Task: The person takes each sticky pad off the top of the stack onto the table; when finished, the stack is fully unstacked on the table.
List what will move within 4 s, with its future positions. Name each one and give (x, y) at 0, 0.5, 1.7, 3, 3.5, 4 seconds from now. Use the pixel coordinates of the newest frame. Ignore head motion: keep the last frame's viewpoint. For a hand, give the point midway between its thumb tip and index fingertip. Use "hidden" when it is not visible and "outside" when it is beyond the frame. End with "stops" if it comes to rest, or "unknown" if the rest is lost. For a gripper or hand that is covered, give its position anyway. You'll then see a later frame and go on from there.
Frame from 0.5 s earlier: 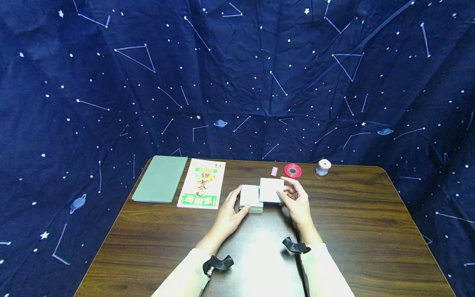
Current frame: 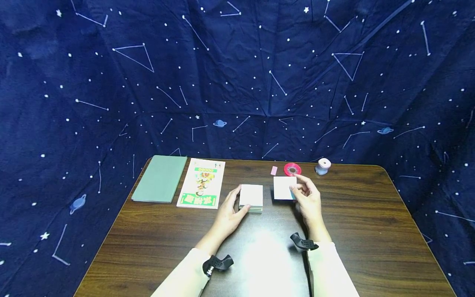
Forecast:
right hand: (283, 180) (281, 183) (282, 185) (260, 185) (252, 190) (250, 191)

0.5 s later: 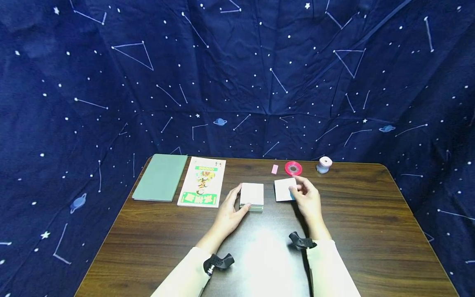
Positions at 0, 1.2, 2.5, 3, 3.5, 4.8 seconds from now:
right hand: (281, 181) (283, 184) (261, 183) (252, 188) stops

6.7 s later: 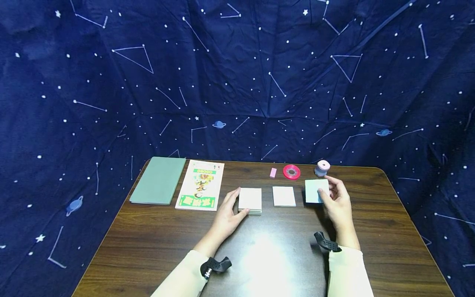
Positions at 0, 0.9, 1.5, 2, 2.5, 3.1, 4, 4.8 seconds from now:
right hand: (311, 183) (310, 188) (310, 190) (318, 186) (288, 181) (252, 190) (247, 196) (247, 196)

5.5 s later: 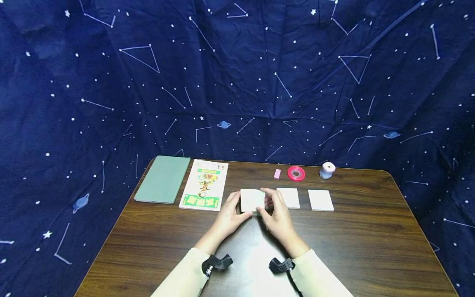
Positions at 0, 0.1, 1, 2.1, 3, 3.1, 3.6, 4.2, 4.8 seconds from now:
pale green sticky pad: (252, 200) (252, 201) (274, 198) (345, 198) (351, 203) stops
right hand: (250, 198) (250, 198) (274, 196) (348, 196) (347, 201) (346, 201) (345, 201) (345, 201) (337, 195)

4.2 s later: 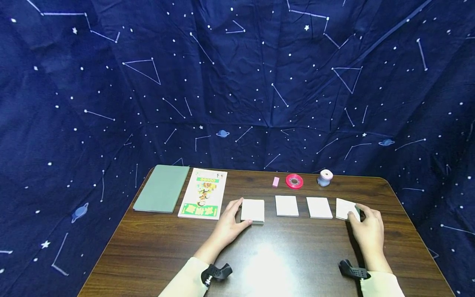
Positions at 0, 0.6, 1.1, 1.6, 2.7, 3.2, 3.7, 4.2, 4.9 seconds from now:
pale green sticky pad: (253, 210) (253, 210) (253, 210) (253, 210) (253, 210) (253, 210) (253, 209) (253, 210) (263, 210)
right hand: (343, 208) (335, 201) (290, 196) (261, 199) (249, 207) (249, 207) (249, 207) (249, 208) (263, 205)

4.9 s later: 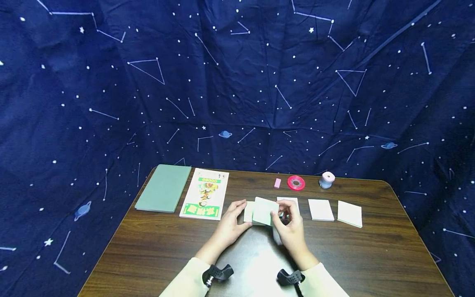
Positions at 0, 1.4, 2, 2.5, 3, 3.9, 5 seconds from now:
pale green sticky pad: (265, 211) (291, 234) stops
right hand: (265, 206) (285, 224) (285, 225) (286, 221) (261, 215) (250, 211) (250, 210)

